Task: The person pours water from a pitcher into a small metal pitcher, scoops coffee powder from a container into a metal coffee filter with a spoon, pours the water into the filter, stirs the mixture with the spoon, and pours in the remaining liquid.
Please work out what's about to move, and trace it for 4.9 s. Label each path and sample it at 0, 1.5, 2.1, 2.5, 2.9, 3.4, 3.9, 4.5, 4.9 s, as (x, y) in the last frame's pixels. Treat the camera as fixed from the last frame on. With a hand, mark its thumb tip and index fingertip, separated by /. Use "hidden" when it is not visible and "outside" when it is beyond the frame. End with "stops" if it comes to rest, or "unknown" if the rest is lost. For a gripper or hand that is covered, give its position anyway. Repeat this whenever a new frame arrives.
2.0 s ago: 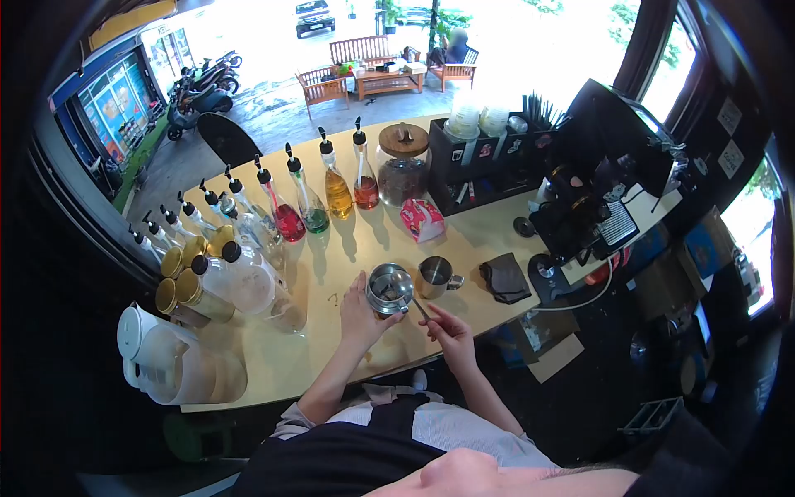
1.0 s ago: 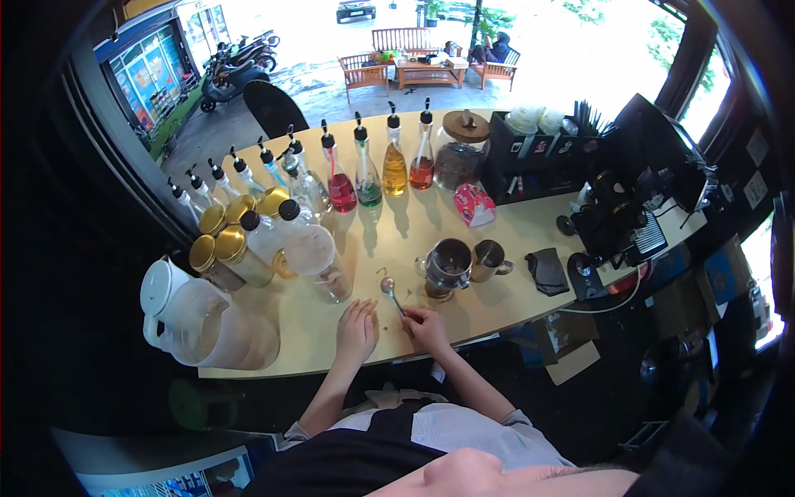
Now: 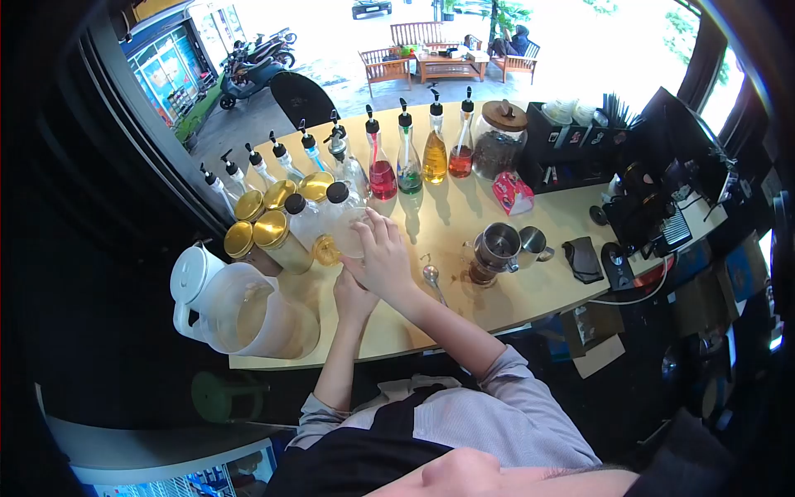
small metal pitcher: (530, 244) (530, 244) (539, 275) (500, 309) (390, 318) (360, 307) stops
large translucent plastic pitcher: (258, 314) (258, 314) (258, 314) (258, 314) (258, 314) (258, 314) (260, 311) (256, 336) (264, 334)
clear plastic coffee powder container: (358, 252) (382, 255) stops
round translucent plastic lid: (355, 232) (375, 238) stops
left hand: (384, 276)/(367, 263) (501, 334)/(503, 304) (516, 284)/(514, 271) (482, 309)/(485, 292) (359, 330)/(368, 311) (251, 371)/(264, 364) (240, 323)/(235, 311) (238, 352)/(230, 338) (214, 345)/(213, 335)
right hand: (346, 257)/(358, 224) (552, 269)/(566, 256) (556, 277)/(549, 288) (521, 308)/(520, 326) (413, 316)/(408, 331) (378, 315)/(375, 320) (276, 363)/(292, 301) (270, 383)/(289, 323) (268, 391)/(276, 340)

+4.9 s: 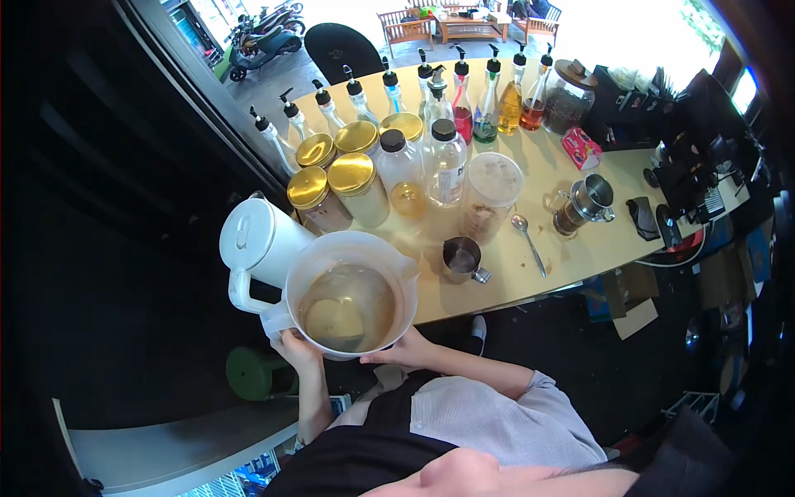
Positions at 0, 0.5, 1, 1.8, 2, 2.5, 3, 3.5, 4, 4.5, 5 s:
large translucent plastic pitcher: (349, 297) (364, 289) (375, 282) (383, 279) stops
left hand: (282, 319)/(279, 306) (283, 303)/(292, 299) (291, 297)/(302, 290) (298, 291)/(308, 286) (297, 292)/(308, 286) (296, 295)/(308, 289) stops
right hand: (366, 365)/(368, 303) (374, 354)/(370, 305) (381, 347)/(377, 300) (388, 342)/(379, 306) (388, 342)/(380, 305) (388, 343)/(380, 310) (390, 346)/(380, 313) (390, 345)/(382, 309) (391, 344)/(385, 307) (390, 345)/(386, 303) (390, 344)/(388, 299)

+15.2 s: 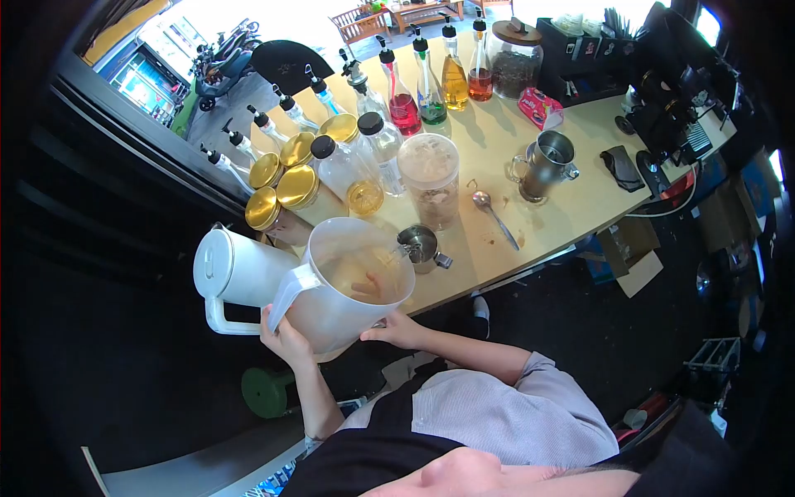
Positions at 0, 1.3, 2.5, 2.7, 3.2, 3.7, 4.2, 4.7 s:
small metal pitcher: (417, 247) (417, 247) (417, 247) (418, 249) (425, 251) (487, 240) (575, 218) (593, 177)
large translucent plastic pitcher: (349, 283) (334, 278) (302, 299) stops
left hand: (271, 306)/(285, 306) (263, 310)/(280, 315) (362, 348)/(385, 354) (375, 313)/(395, 297) (392, 267)/(401, 250) (453, 255)/(460, 237) (543, 222)/(546, 209) (578, 178)/(575, 168)
right hand: (361, 339)/(368, 276) (355, 336)/(361, 275) (435, 278)/(454, 260) (435, 264)/(444, 253) (448, 257)/(446, 268) (518, 243)/(518, 259) (599, 224)/(598, 237) (612, 186)/(610, 197)

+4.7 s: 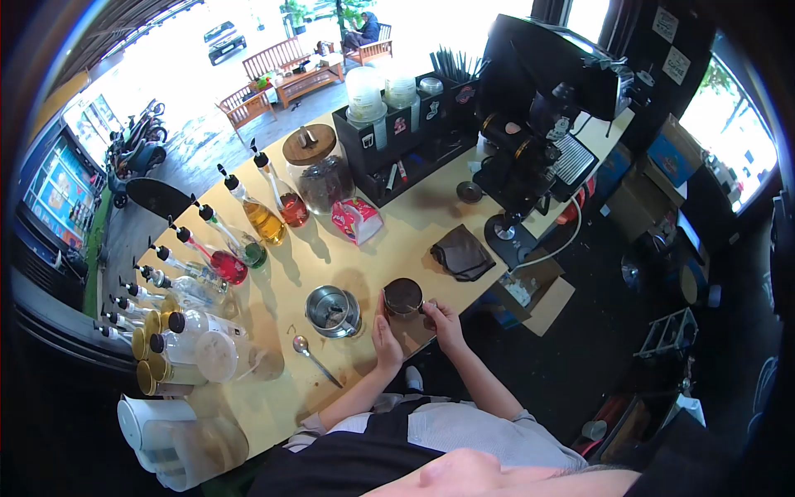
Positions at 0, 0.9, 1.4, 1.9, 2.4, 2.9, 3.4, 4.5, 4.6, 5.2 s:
small metal pitcher: (402, 299) (396, 281) stops
clear plastic coffee powder container: (240, 358) (240, 358) (240, 358) (231, 366) (240, 391) (239, 385) (214, 397) (276, 373) (277, 372) (282, 363)
round translucent plastic lid: (216, 357) (216, 357) (216, 357) (208, 360) (220, 387) (242, 339) hidden hidden hidden hidden
small white plastic spoon: hidden hidden hidden hidden hidden (241, 403) (216, 407) hidden hidden (262, 386)
left hand: (376, 314)/(381, 295) (374, 316)/(379, 299) (317, 383)/(337, 379) (255, 386)/(238, 377) (269, 398)/(242, 374) (263, 405)/(233, 383) (237, 402)/(198, 389) (281, 375)/(242, 356) (285, 376)/(246, 355) (294, 368)/(252, 349)
right hand: (427, 304)/(427, 316) (433, 289)/(439, 282) (334, 377)/(344, 364) (207, 391)/(192, 349) (218, 415)/(197, 374) (231, 362)/(226, 329) (260, 378)/(241, 354) (275, 374)/(262, 367) (268, 375)/(255, 367) (277, 390)/(268, 385)

